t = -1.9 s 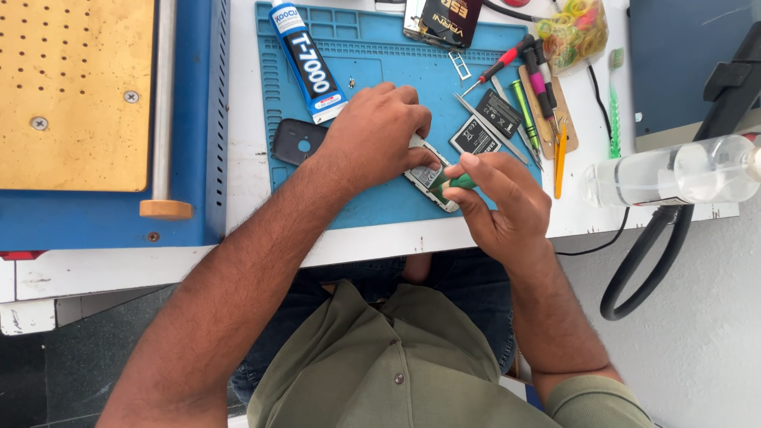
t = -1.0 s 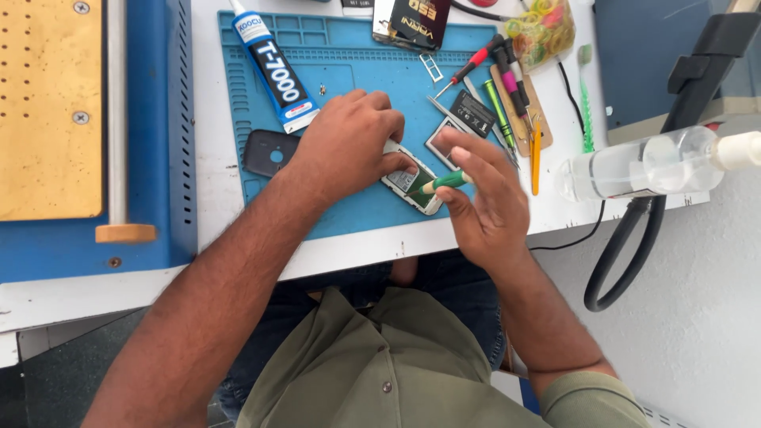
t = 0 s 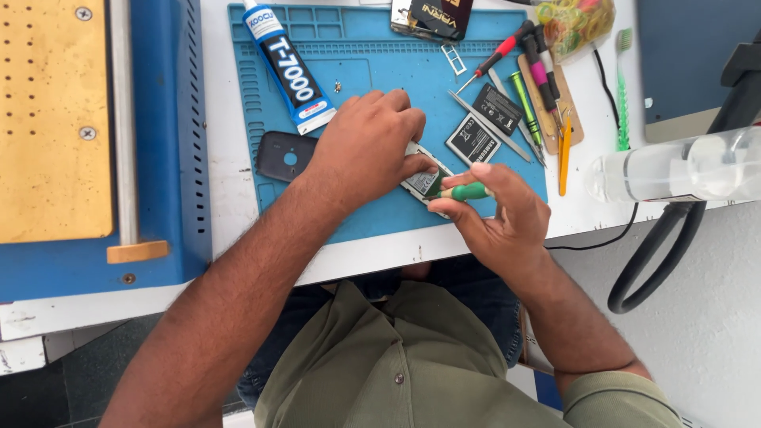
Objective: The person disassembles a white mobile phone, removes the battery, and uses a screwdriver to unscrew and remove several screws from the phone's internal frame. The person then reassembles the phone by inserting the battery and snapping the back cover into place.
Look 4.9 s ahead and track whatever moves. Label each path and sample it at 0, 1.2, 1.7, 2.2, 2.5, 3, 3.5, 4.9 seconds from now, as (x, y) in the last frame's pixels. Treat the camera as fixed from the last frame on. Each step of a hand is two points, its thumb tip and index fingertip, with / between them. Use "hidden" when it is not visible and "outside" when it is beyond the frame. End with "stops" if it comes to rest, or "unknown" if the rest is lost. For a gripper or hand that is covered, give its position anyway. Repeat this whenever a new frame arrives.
green and cream screwdriver: (464, 191) (460, 194) (465, 191) (470, 192) (516, 193) (518, 203) stops
T-7000 glue tube: (289, 69) (289, 69) (289, 69) (289, 69) (299, 64) (276, 26) (265, 63) (265, 63)
dark phone back cover: (288, 157) (288, 157) (288, 157) (288, 157) (288, 157) (288, 157) (317, 162) (342, 200)
left hand: (430, 172)/(406, 142) (429, 169)/(406, 140) (430, 170)/(405, 141) (431, 166)/(406, 139) (326, 54)/(267, 9) (286, 72)/(260, 3) (366, 241)/(372, 197) (298, 146)/(309, 136)
right hand: (442, 203)/(478, 161) (445, 207)/(471, 168) (444, 204)/(477, 166) (443, 205)/(501, 155) (483, 198)/(583, 167) (485, 208)/(578, 177) (492, 205)/(578, 181) (489, 207)/(566, 176)

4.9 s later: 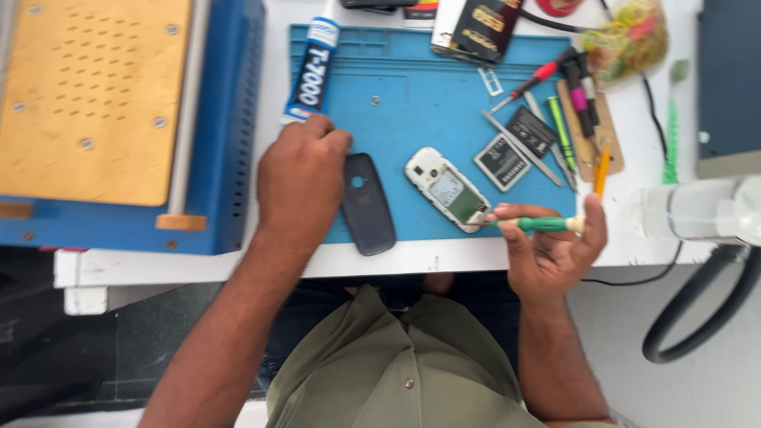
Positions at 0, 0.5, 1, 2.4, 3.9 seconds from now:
white mobile phone: (448, 189) (448, 189) (448, 189) (448, 189) (433, 169)
green and cream screwdriver: (535, 224) (553, 233) (556, 226) (568, 157) (477, 202)
left hand: (331, 150)/(341, 141) (406, 134)/(408, 132) (483, 132)/(487, 137) (483, 133)/(478, 155) (444, 157)/(413, 116)
right hand: (508, 226)/(588, 202) (535, 224)/(614, 205) (538, 218)/(619, 204) (551, 163)/(687, 145) (465, 210)/(499, 177)

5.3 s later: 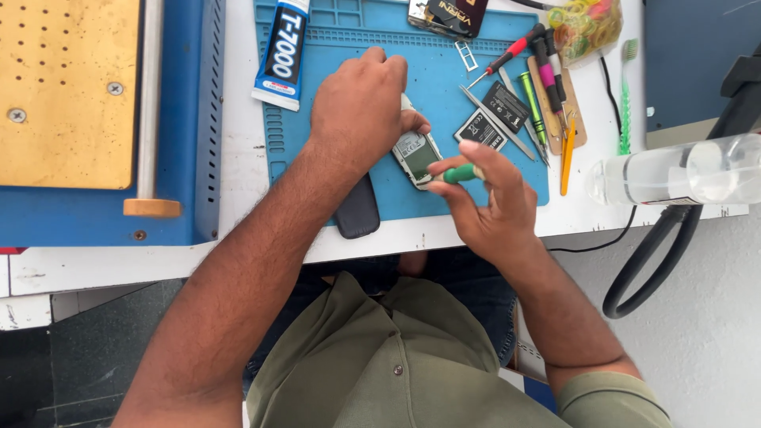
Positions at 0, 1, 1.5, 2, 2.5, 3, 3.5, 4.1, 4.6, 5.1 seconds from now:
white mobile phone: (413, 147) (415, 140) (415, 86) (416, 89) (399, 61) (392, 56) (394, 58) (430, 90) (435, 94) (444, 100)
green and cream screwdriver: (458, 174) (490, 221) (547, 200) (452, 150) (449, 169) (449, 169) (447, 190) (473, 148) stops
black phone battery: (504, 107) (504, 107) (504, 107) (504, 107) (502, 102) (530, 104) (448, 201) (485, 175) (469, 181) (469, 181)
left hand: (426, 129)/(389, 88) (422, 90)/(410, 86) (436, 49)/(423, 22) (430, 35)/outside (417, 36)/(413, 13) (409, 26)/(411, 30) (410, 32)/(409, 32) (431, 63)/(438, 49) (436, 65)/(448, 55) (425, 53)/(466, 76)
right hand: (439, 183)/(473, 138) (444, 203)/(480, 177) (504, 185)/(557, 148) (444, 157)/(449, 132) (509, 114)/(512, 82) (524, 117)/(530, 89) (456, 200)/(449, 182) (485, 175)/(493, 162) (530, 147)/(530, 136) (516, 129)/(520, 125)

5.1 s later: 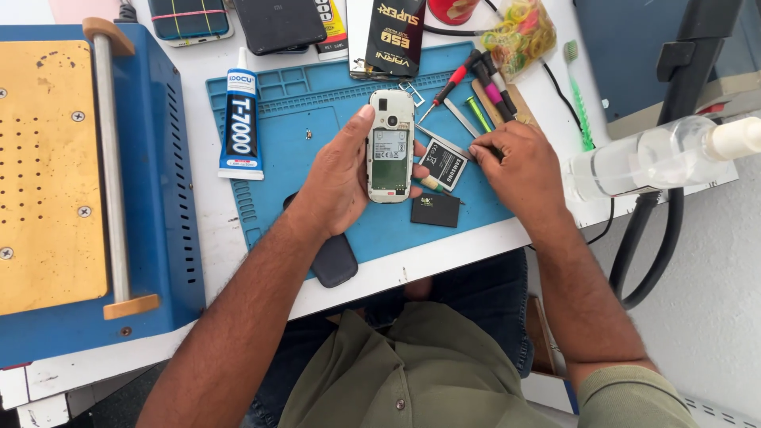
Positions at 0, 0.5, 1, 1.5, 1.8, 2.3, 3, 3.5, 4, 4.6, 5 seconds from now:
white mobile phone: (390, 145) (396, 148) (409, 146) (412, 151) (412, 153) (410, 168) (361, 145) (385, 167) (389, 172) stops
green and cream screwdriver: (429, 182) (429, 182) (429, 182) (429, 182) (429, 182) (417, 176) (400, 167) (465, 62) (441, 89) (435, 92) (424, 99)
left hand: (360, 111)/(407, 118) (354, 106)/(413, 113) (415, 156)/(419, 95) (424, 164)/(430, 101) (425, 166)/(430, 104) (413, 142)/(421, 122) (334, 94)/(358, 82) (371, 123)/(390, 107) (382, 134)/(399, 118) stops
right hand: (473, 151)/(476, 146) (480, 149)/(487, 147) (441, 135)/(452, 126) (431, 133)/(443, 123) (432, 136)/(441, 126) (417, 129)/(430, 110) (407, 173)/(413, 155) (454, 76)/(532, 5) (423, 105)/(475, 50) (418, 108)/(460, 52) (412, 118)/(433, 66)

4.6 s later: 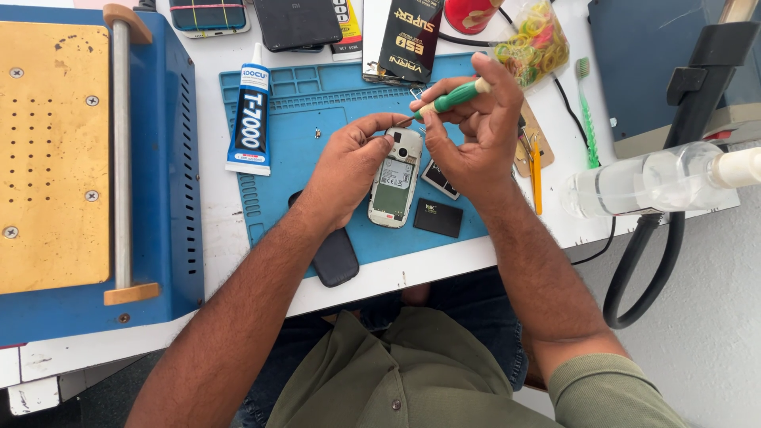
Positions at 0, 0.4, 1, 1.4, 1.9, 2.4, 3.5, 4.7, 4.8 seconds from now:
white mobile phone: (395, 177) (396, 180) (397, 182) (397, 183) (396, 177) (404, 166) (425, 145) (402, 128) (402, 135)
green and cream screwdriver: (448, 101) (437, 108) (454, 113) (443, 109) (457, 109) (499, 120) (490, 106) (481, 102) (478, 104)
left hand: (391, 138)/(409, 124) (394, 142)/(407, 127) (397, 146)/(410, 130) (398, 147)/(412, 132) (398, 144)/(405, 111) (402, 137)/(389, 75) (416, 152)/(419, 138) (362, 115)/(368, 88) (376, 124)/(383, 98)
right hand: (429, 115)/(475, 63) (423, 125)/(448, 75) (424, 119)/(459, 63) (417, 122)/(449, 62) (419, 121)/(464, 65) (436, 134)/(507, 83) (419, 164)/(431, 125) (413, 148)/(421, 116) (413, 147)/(420, 119)

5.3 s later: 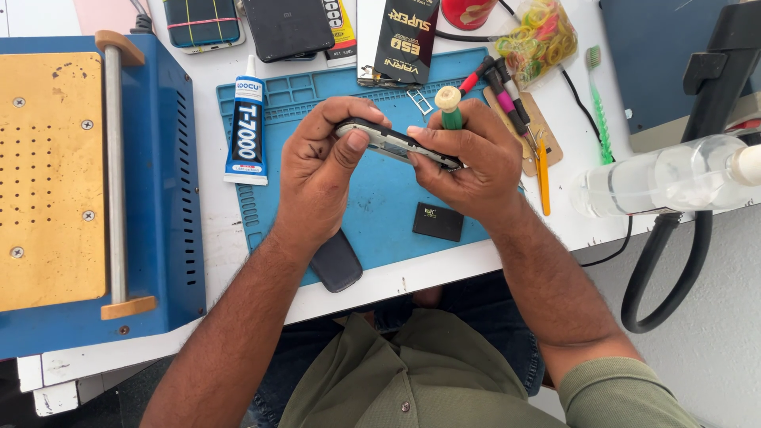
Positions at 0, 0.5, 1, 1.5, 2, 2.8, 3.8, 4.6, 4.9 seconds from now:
white mobile phone: (396, 144) (389, 143) (374, 118) (328, 105) (322, 120) (358, 147) (362, 148) (338, 131) (284, 102)
green and cream screwdriver: (452, 120) (444, 120) (447, 100) (410, 135) (363, 202) stops
black phone battery: (438, 222) (438, 222) (438, 222) (438, 222) (438, 222) (451, 254) (380, 151) (348, 150) (310, 122)
left hand: (362, 137)/(373, 121) (338, 129)/(353, 124) (321, 110)/(332, 89) (297, 91)/(280, 62) (293, 97)/(289, 53) (316, 105)/(368, 83) (307, 106)/(380, 95) (329, 101)/(335, 62) (293, 88)/(257, 43)
right hand: (410, 153)/(416, 129) (403, 161)/(410, 130) (417, 134)/(424, 96) (411, 140)/(402, 116) (411, 134)/(406, 112) (437, 254)/(451, 243) (391, 153)/(395, 128) (364, 179)/(356, 150) (345, 286)/(324, 234)

